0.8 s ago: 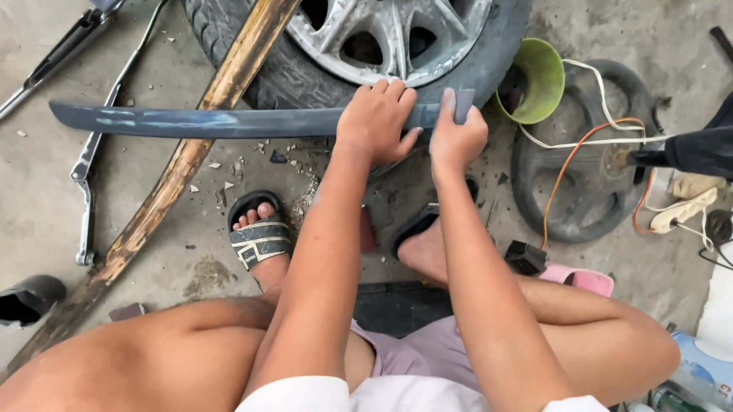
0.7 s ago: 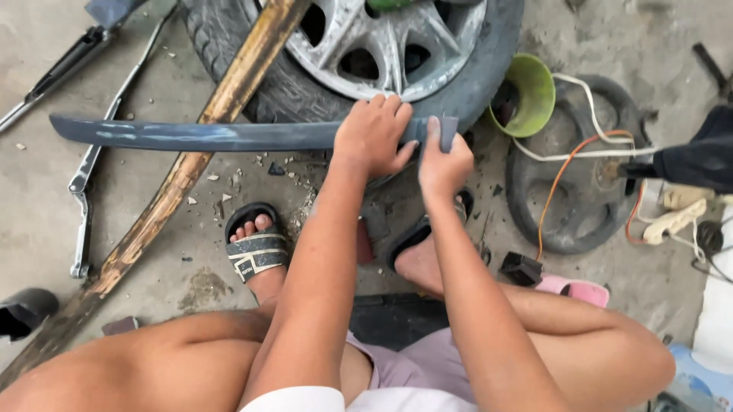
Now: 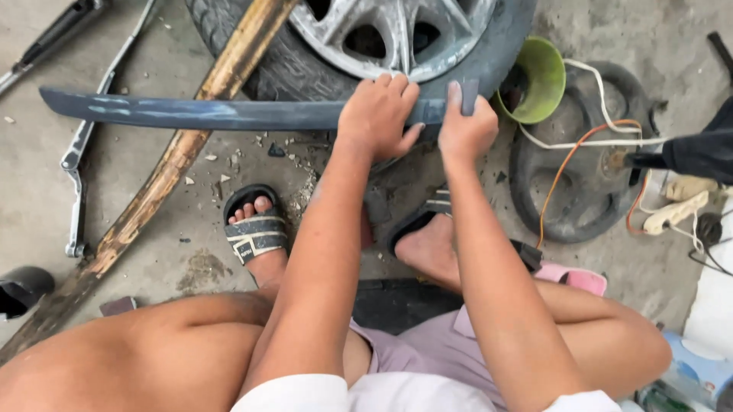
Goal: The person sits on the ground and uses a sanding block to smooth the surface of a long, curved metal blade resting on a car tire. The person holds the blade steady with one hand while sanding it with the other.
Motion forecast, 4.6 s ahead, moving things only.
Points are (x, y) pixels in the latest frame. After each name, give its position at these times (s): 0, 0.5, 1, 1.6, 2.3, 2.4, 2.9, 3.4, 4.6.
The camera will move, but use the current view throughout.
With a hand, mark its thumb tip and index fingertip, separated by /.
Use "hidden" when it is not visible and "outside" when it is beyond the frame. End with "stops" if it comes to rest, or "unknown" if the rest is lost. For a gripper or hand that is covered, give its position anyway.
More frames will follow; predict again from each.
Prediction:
small grey sanding block: (467, 96) (464, 101) (457, 111) (457, 107) (471, 98) (462, 109) (466, 105) (468, 96) (471, 100)
right hand: (456, 84)/(455, 115) (451, 91)/(456, 118) (441, 101)/(445, 125) (445, 93)/(450, 125) (455, 86)/(455, 113) (449, 99)/(453, 123) (452, 94)/(456, 119) (454, 84)/(453, 113) (459, 87)/(460, 118)

